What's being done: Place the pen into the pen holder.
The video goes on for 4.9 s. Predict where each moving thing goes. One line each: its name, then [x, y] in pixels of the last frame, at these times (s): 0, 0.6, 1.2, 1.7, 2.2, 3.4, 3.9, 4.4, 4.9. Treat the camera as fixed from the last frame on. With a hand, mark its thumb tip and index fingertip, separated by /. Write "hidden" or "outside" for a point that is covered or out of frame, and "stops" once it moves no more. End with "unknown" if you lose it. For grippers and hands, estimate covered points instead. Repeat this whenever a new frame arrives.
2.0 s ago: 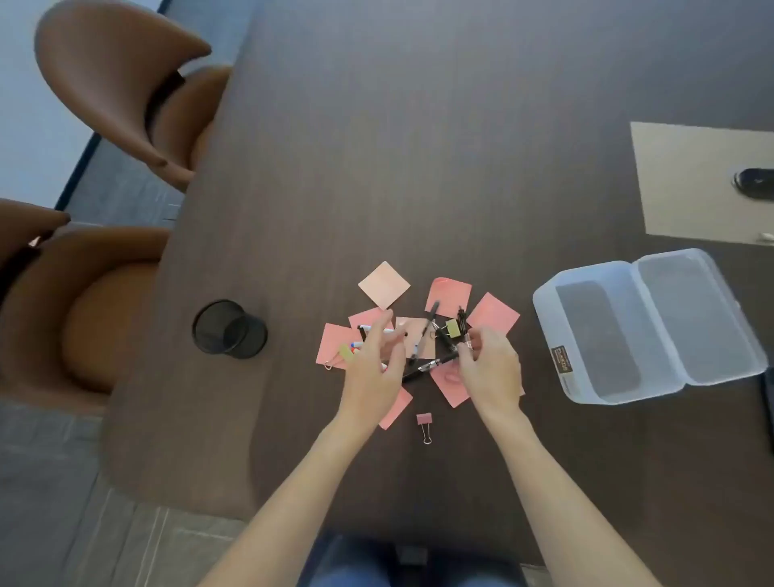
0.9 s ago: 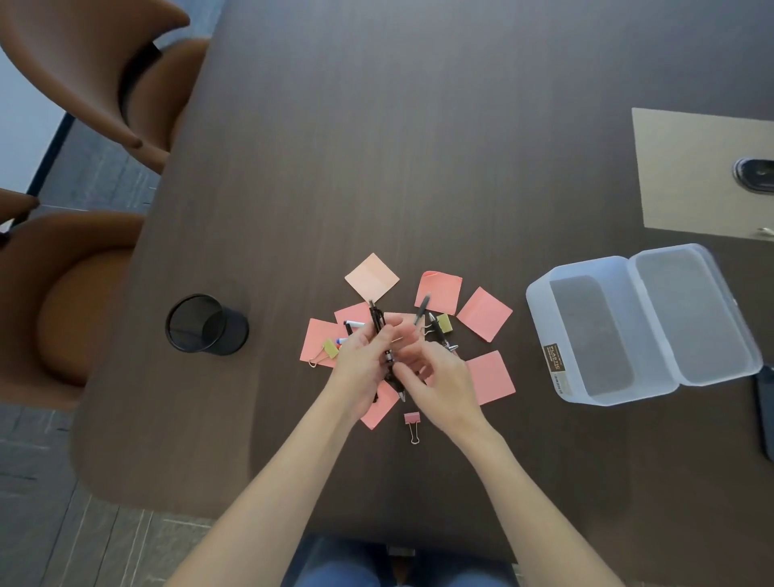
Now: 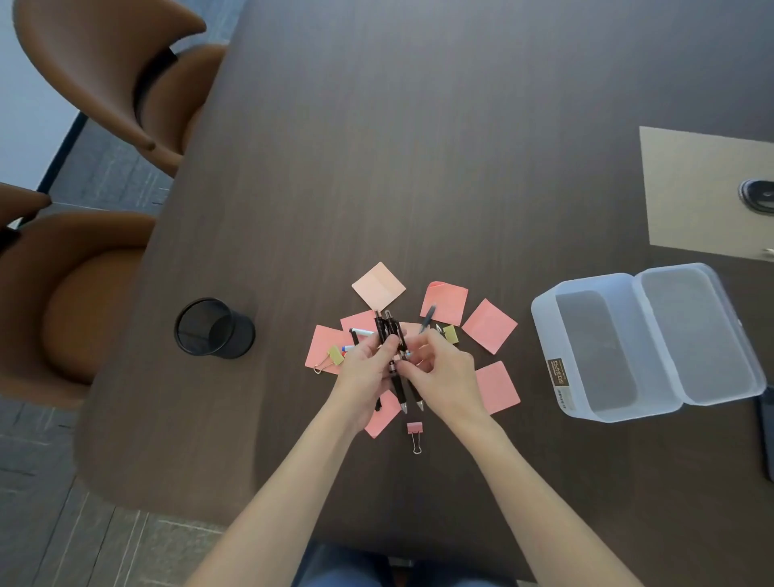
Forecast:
bunch of black pens: [394, 359] [382, 361] [379, 355] [348, 359] [354, 353] [277, 330] [174, 289] [196, 302] [204, 307]
gray pen: [426, 322] [426, 322] [426, 322] [411, 347] [372, 345] [273, 328] hidden hidden hidden
left hand: [395, 337]/[408, 334] [389, 342]/[391, 339] [388, 337]/[396, 334] [350, 341]/[354, 332] [359, 329]/[367, 328] [279, 323]/[287, 315] [171, 301]/[164, 272] [191, 313]/[188, 295] [191, 321]/[189, 292]
right hand: [399, 361]/[406, 350] [452, 361]/[455, 354] [393, 351]/[390, 345] [426, 330]/[426, 325] [372, 339]/[378, 332] [275, 334]/[275, 325] [181, 298]/[179, 288] [205, 311]/[207, 315] [210, 308]/[209, 305]

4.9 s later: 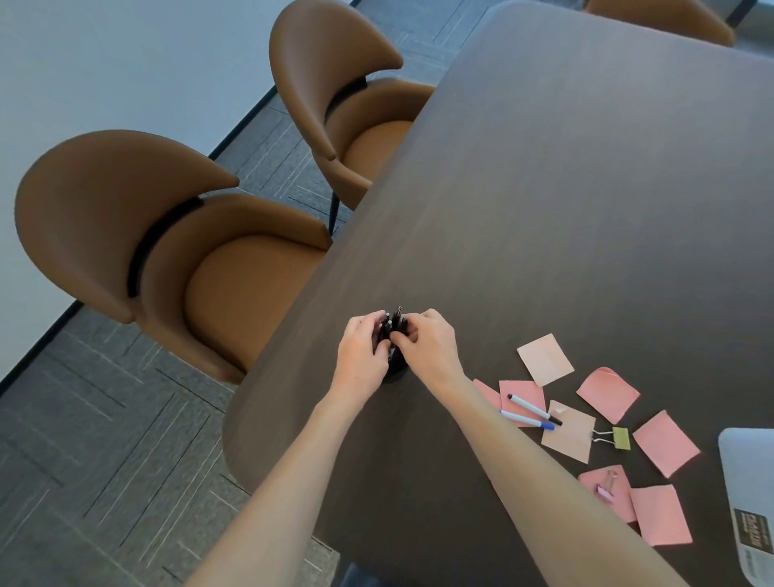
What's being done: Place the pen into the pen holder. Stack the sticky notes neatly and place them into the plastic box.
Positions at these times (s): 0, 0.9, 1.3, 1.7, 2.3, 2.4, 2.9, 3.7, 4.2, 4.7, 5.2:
white marker with red cap: [522, 442] [522, 442] [518, 438] [513, 415] [506, 419] [508, 419] [497, 416] [398, 344] [382, 343] [385, 354] [385, 352]
white marker with blue cap: [527, 420] [527, 420] [527, 420] [538, 418] [515, 414] [516, 415] [504, 421] [405, 346] [388, 343] [391, 354] [391, 352]
white marker with black cap: [535, 409] [535, 409] [535, 409] [535, 409] [535, 409] [535, 409] [525, 403] [411, 345] [394, 344] [395, 355] [393, 352]
left hand: [381, 343]/[385, 315] [513, 380]/[532, 374] [507, 428]/[517, 426] [523, 418]/[531, 416] [518, 416]/[517, 409] [521, 415]/[521, 408] [520, 412]/[507, 401] [410, 349]/[412, 344] [384, 344]/[391, 343] [381, 349]/[385, 339] [440, 372]/[451, 371]
right hand: [397, 336]/[396, 332] [537, 408]/[538, 408] [534, 450]/[532, 448] [534, 428]/[527, 423] [523, 417]/[517, 422] [522, 417]/[514, 423] [542, 415]/[535, 402] [411, 353]/[412, 348] [396, 342]/[396, 346] [401, 345]/[401, 338] [492, 381]/[492, 365]

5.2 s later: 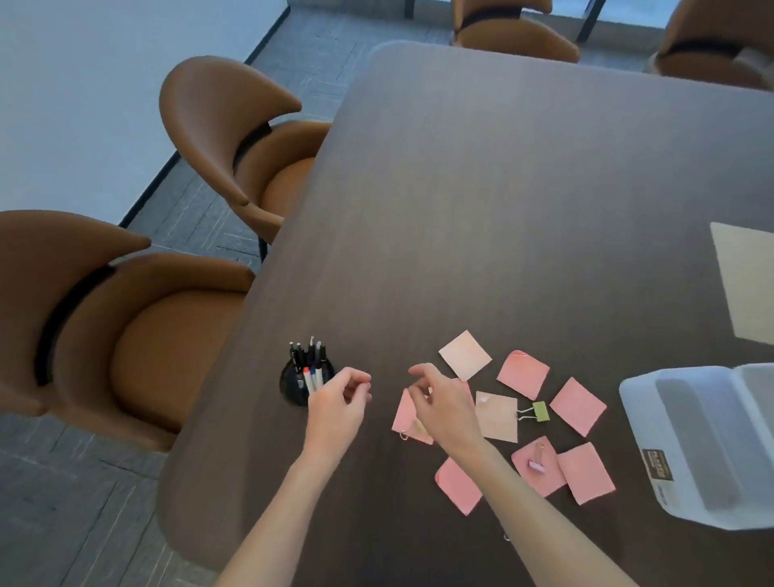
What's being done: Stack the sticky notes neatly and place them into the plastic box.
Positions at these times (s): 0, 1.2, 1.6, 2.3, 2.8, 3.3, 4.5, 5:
pink sticky note: [585, 472] [563, 453] [505, 456] [503, 454] hidden hidden hidden hidden
pink sticky note: [539, 466] [539, 466] [543, 468] [543, 436] [504, 436] [499, 426] hidden hidden
pink sticky note: [578, 405] [578, 405] [578, 405] [578, 405] [578, 405] [572, 413] [437, 419] hidden
peach sticky note: [497, 416] [497, 416] [497, 416] [497, 416] [497, 416] [497, 416] [500, 404] [477, 404]
left hand: [361, 390]/[369, 387] [560, 437]/[546, 431] [515, 441]/[518, 436] [526, 423]/[521, 431] [514, 422]/[513, 417] [514, 399]/[507, 405] [458, 402]/[451, 392] [507, 395]/[487, 378]
right hand: [412, 387]/[410, 372] [588, 455]/[585, 451] [555, 470]/[565, 449] [571, 438]/[574, 434] [565, 425]/[576, 414] [588, 413]/[592, 410] [512, 395]/[521, 411] [496, 415]/[495, 408]

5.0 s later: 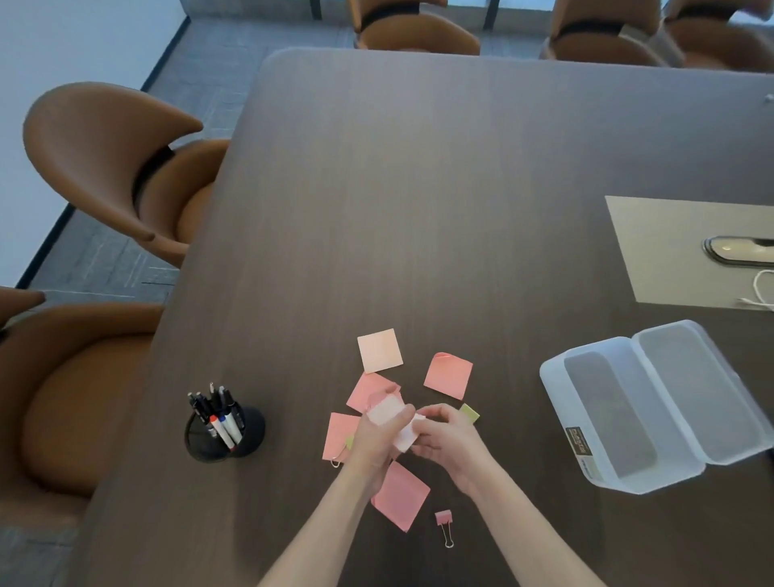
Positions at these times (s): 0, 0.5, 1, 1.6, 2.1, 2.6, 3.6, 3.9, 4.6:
coral sticky note with curled corner: [449, 375] [449, 375] [442, 374] [362, 406] [329, 425] hidden hidden hidden hidden
pink sticky note: [371, 391] [371, 391] [371, 391] [371, 391] [371, 398] [374, 405] [343, 410] hidden hidden
peach sticky note: [380, 350] [380, 350] [380, 350] [380, 350] [380, 350] [380, 350] [385, 353] [356, 402] [309, 426]
left hand: [418, 408]/[405, 390] [402, 411]/[403, 381] [403, 398]/[400, 385] [370, 404]/[372, 383] [336, 415]/[337, 395] [360, 389]/[357, 390] [352, 387]/[351, 379] [355, 383]/[354, 376] [305, 423]/[305, 394]
right hand: [414, 427]/[415, 420] [441, 393]/[442, 400] [460, 365]/[456, 369] [375, 416]/[373, 407] [384, 407]/[392, 387] [390, 403]/[398, 392] [393, 354]/[393, 352] [359, 404]/[362, 395] [374, 433]/[369, 421]

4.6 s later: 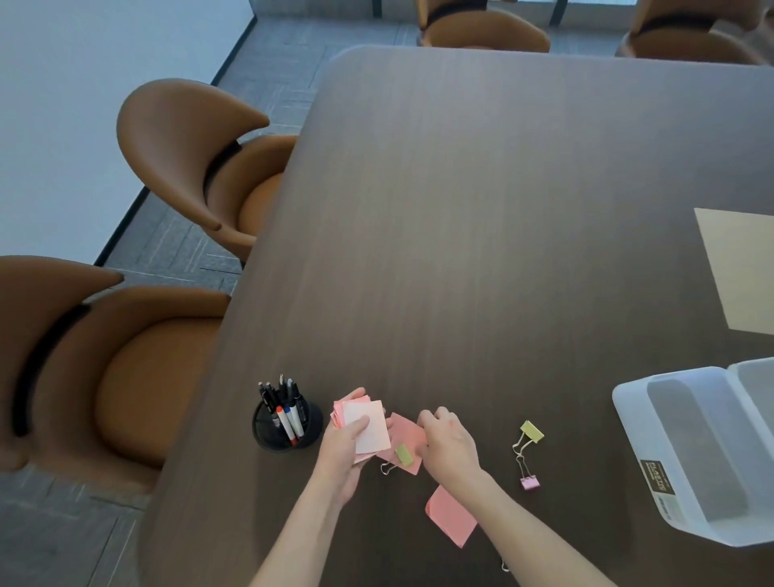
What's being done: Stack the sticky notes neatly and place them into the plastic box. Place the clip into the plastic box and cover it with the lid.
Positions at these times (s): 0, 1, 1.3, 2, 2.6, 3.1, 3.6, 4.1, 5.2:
pink sticky note: [404, 442] [416, 443] [417, 452] hidden hidden hidden hidden hidden hidden
coral pink sticky note: [451, 516] [451, 516] [445, 508] [459, 482] [500, 491] [605, 476] [703, 451] [702, 415] [680, 406]
left hand: [366, 423]/[366, 394] [415, 436]/[419, 404] [415, 431]/[419, 411] [483, 467]/[491, 471] [541, 487]/[549, 485] [619, 490]/[636, 478] [722, 462]/[710, 443] [716, 433]/[709, 415] [494, 465]/[507, 459]
right hand: [431, 441]/[425, 427] [450, 477]/[461, 459] [466, 498]/[455, 459] [473, 459]/[456, 448] [493, 523]/[499, 431] [648, 478]/[655, 445] [733, 482]/[723, 471] [699, 437]/[710, 436] [520, 485]/[539, 468]

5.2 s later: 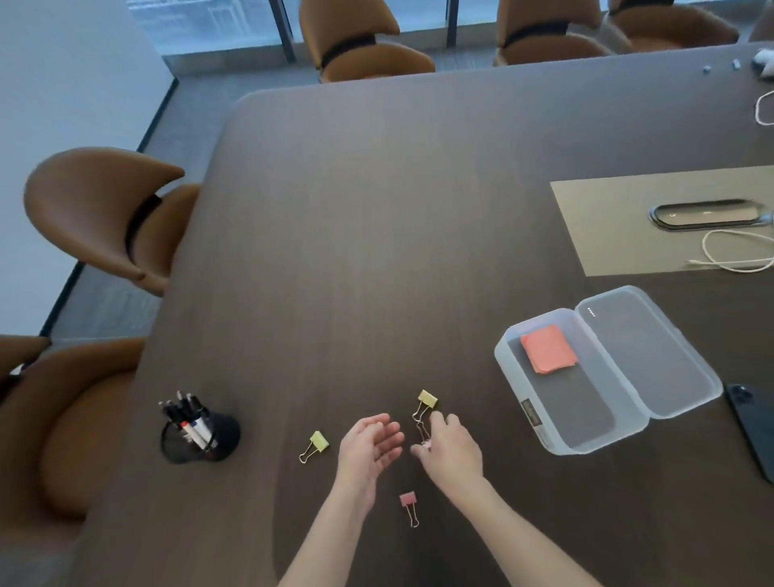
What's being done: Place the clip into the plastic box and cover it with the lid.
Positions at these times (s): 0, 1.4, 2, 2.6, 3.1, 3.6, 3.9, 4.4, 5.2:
light pink binder clip: [426, 443] [361, 441] [361, 437] [364, 426] [359, 429] hidden hidden hidden hidden
pink binder clip: [409, 501] [398, 469] [363, 437] [357, 432] [351, 435] hidden hidden hidden hidden
yellow binder clip: [427, 399] [427, 399] [427, 399] [422, 406] [410, 409] [333, 420] [294, 433] [264, 447] [400, 418]
yellow binder clip: [318, 442] [318, 442] [318, 442] [318, 442] [318, 442] [318, 442] [318, 442] [315, 443] [407, 412]
left hand: [380, 430]/[392, 423] [351, 416]/[376, 426] [357, 417]/[381, 422] [359, 419]/[371, 415] [353, 417]/[368, 417] [327, 408]/[343, 408] [287, 415]/[306, 413] [250, 426]/[276, 424] [398, 398]/[417, 395]
right hand: [414, 446]/[432, 427] [397, 452]/[398, 455] [369, 412]/[372, 418] [436, 405]/[425, 406] [404, 403]/[414, 408] [323, 418]/[329, 423] [329, 406]/[326, 404] [324, 446]/[318, 437] [402, 418]/[398, 401]

